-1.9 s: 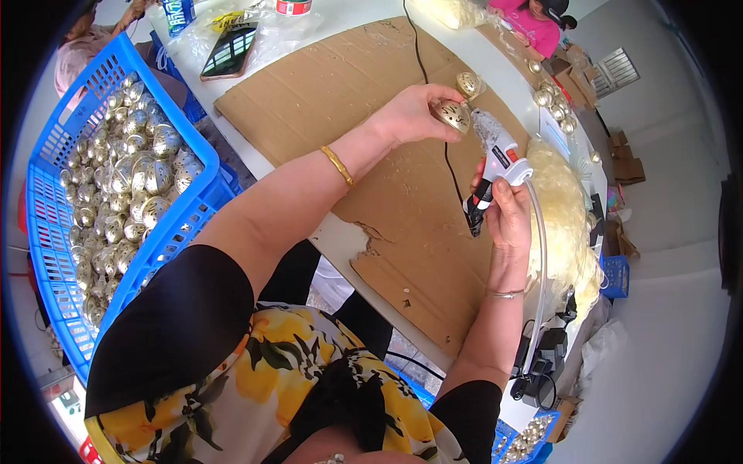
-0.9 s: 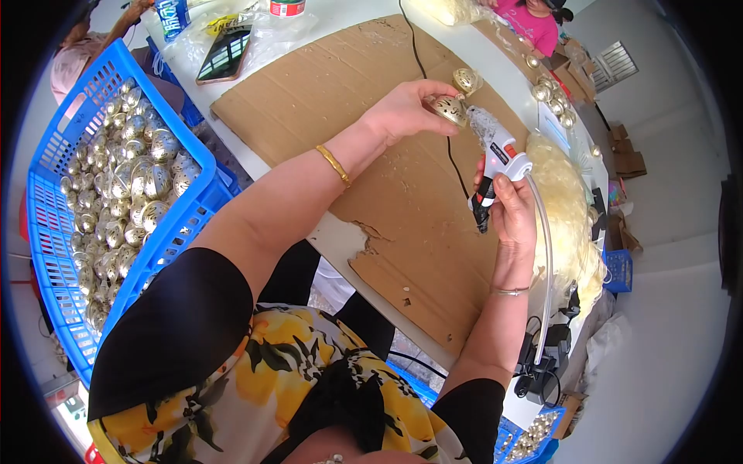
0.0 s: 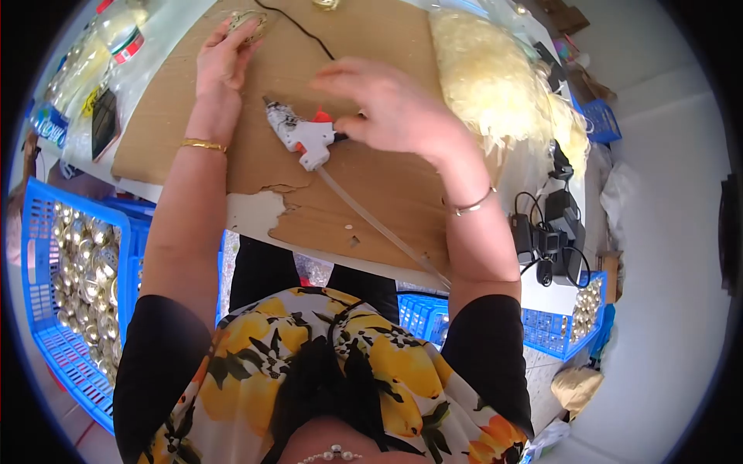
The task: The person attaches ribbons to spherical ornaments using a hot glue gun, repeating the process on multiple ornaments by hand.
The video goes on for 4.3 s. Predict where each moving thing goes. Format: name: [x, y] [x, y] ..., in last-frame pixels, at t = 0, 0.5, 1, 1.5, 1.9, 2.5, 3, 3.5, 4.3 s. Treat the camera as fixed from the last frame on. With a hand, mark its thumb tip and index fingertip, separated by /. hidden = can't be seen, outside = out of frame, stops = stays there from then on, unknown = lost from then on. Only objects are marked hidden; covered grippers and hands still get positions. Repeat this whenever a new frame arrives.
gold ball ornament: [245, 23] [258, 26] [256, 34] [262, 31] [273, 29] [292, 26] [306, 32] [331, 51] [333, 58]
sheer cream ribbon bow: hidden hidden hidden hidden [498, 164] [513, 150] [512, 139] [350, 56] [353, 52]
left hand: [253, 24]/[238, 17] [255, 28]/[243, 21] [262, 23]/[259, 19] [269, 26]/[262, 12] [279, 29]/[271, 12] [303, 36]/[297, 8] [317, 45]/[308, 11] [340, 77]/[344, 34] [342, 82]/[349, 41]
right hand: [347, 114]/[321, 83] [508, 153]/[513, 152] [506, 171]/[510, 172] [513, 153]/[514, 148] [508, 162]/[510, 154] [519, 142]/[519, 140] [524, 113]/[516, 108] [364, 50]/[358, 43] [366, 48]/[375, 45]

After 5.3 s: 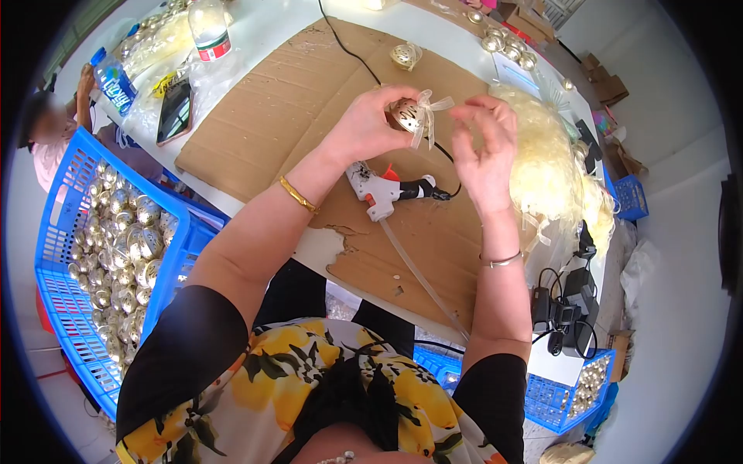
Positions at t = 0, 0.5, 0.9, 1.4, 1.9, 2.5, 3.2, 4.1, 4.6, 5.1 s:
gold ball ornament: [406, 115] [406, 109] [406, 102] [406, 102] [402, 100] [430, 121] [642, 244] hidden hidden hidden
sheer cream ribbon bow: [425, 111] [423, 104] [425, 98] [425, 98] [419, 93] [449, 118] [630, 240] hidden hidden hidden
left hand: [415, 138]/[418, 102] [413, 127]/[419, 93] [408, 113]/[416, 83] [408, 115]/[417, 88] [410, 115]/[411, 81] [423, 137]/[437, 96] [340, 63]/[342, 64] [324, 64]/[327, 62] [336, 68]/[339, 68] [340, 72]/[341, 72]
right hand: [463, 123]/[461, 111] [448, 137]/[434, 110] [447, 137]/[432, 106] [443, 139]/[432, 104] [436, 137]/[431, 104] [415, 128]/[450, 94] [634, 258]/[674, 231] [481, 417]/[482, 421] [598, 393]/[599, 394] [580, 151]/[576, 139]

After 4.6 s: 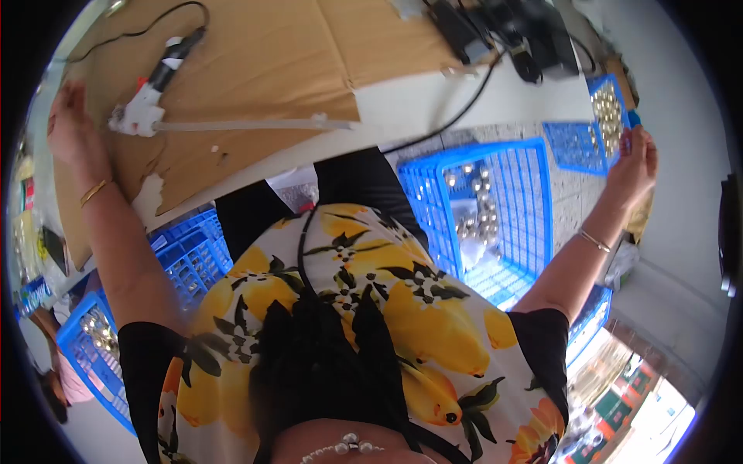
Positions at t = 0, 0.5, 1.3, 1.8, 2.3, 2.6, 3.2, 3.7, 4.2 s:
gold ball ornament: [115, 6] [115, 6] [114, 0] [72, 62] [78, 56] [68, 63] [76, 62] [79, 59] [83, 54]
left hand: [64, 92]/[69, 84] [64, 92]/[65, 90] [56, 98]/[54, 97] unknown

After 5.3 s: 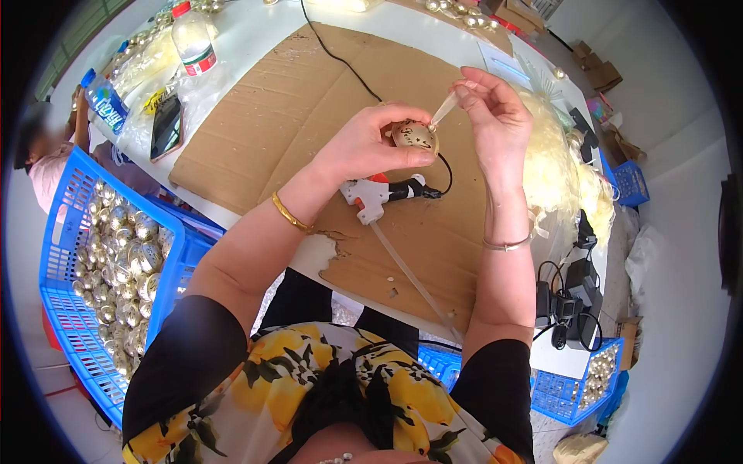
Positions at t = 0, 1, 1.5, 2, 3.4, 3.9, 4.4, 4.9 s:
white hot glue gun: [371, 195] [371, 195] [371, 195] [367, 193] [458, 95] [425, 111] stops
gold ball ornament: [413, 139] [419, 143] [396, 104] [339, 81] [357, 91] stops
left hand: [428, 157]/[430, 121] [428, 176]/[432, 126] [415, 126]/[409, 81] [356, 93]/[338, 68] [374, 113]/[361, 84] [374, 114]/[367, 80] stops
right hand: [464, 89]/[464, 72] [473, 92]/[468, 78] [436, 109]/[428, 99] [394, 198]/[368, 166] [457, 121]/[435, 100] [429, 127]/[407, 116] [422, 130]/[403, 122] [423, 132]/[407, 123]

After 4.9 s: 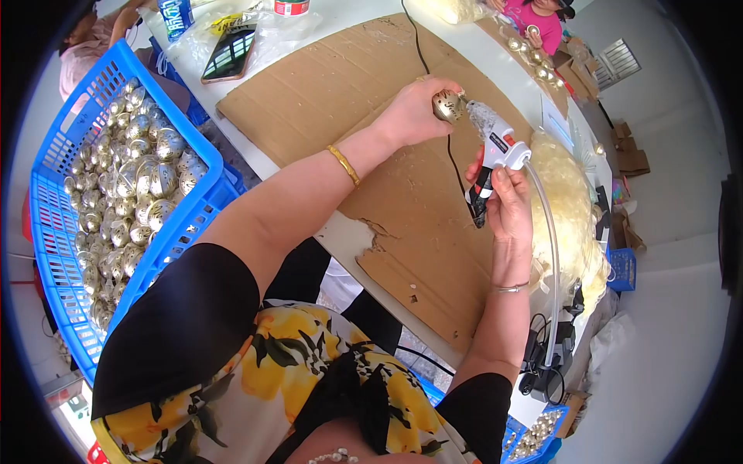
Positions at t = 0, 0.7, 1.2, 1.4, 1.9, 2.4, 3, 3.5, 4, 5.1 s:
white hot glue gun: [499, 144] [500, 145] [500, 144] [501, 145] [450, 186] [438, 195] stops
gold ball ornament: [448, 106] [449, 108] [446, 103] [447, 105] [418, 78] [419, 79] [423, 83] [449, 98] [472, 135] [476, 143]
sheer cream ribbon bow: hidden hidden hidden hidden hidden hidden [545, 280] [548, 267] [486, 151] [496, 142]
left hand: [451, 126]/[455, 91] [448, 124]/[457, 92] [447, 120]/[454, 87] [448, 123]/[455, 89] [429, 97]/[420, 67] [432, 96]/[424, 69] [432, 99]/[424, 68] [457, 121]/[458, 85] [470, 149]/[488, 122] [471, 147]/[495, 130]
right hand: [498, 167]/[483, 152] [500, 167]/[487, 152] [501, 164]/[488, 155] [502, 165]/[489, 153] [470, 205]/[469, 175] [587, 210]/[582, 196] [550, 286]/[556, 283] [557, 269]/[556, 263] [504, 154]/[506, 149] [508, 147]/[514, 145]

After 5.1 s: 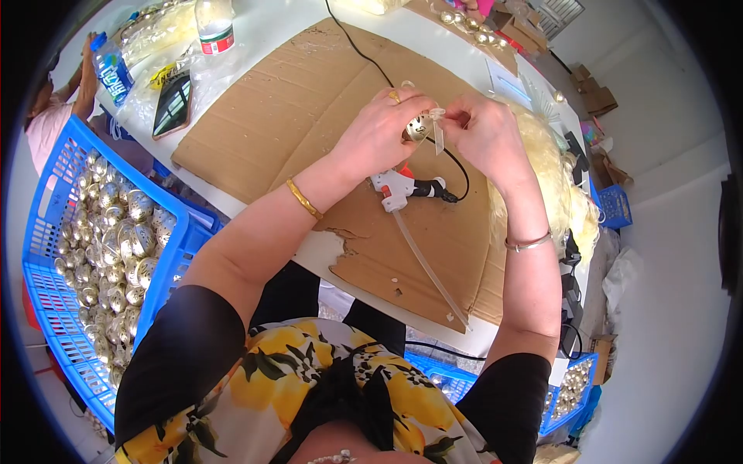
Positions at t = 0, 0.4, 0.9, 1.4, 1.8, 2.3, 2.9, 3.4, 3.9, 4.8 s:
gold ball ornament: [417, 126] [419, 127] [413, 120] [411, 118] [409, 112] [410, 107] [403, 110] [441, 125] [613, 376] hidden
sheer cream ribbon bow: [437, 119] [436, 118] [428, 110] [427, 108] [425, 102] [429, 100] [421, 97] [451, 115] [621, 394] hidden
left hand: [414, 131]/[431, 109] [416, 134]/[432, 108] [413, 130]/[422, 99] [414, 125]/[423, 99] [407, 122]/[420, 92] [408, 118]/[420, 88] [411, 129]/[409, 88] [432, 151]/[442, 84] [374, 78]/[371, 74] [316, 42]/[313, 39]
right hand: [449, 121]/[455, 117] [448, 120]/[457, 118] [454, 135]/[443, 116] [451, 140]/[437, 115] [449, 140]/[436, 109] [451, 145]/[439, 107] [444, 142]/[434, 109] [412, 135]/[429, 124] [609, 373]/[626, 366] [470, 434]/[477, 432]

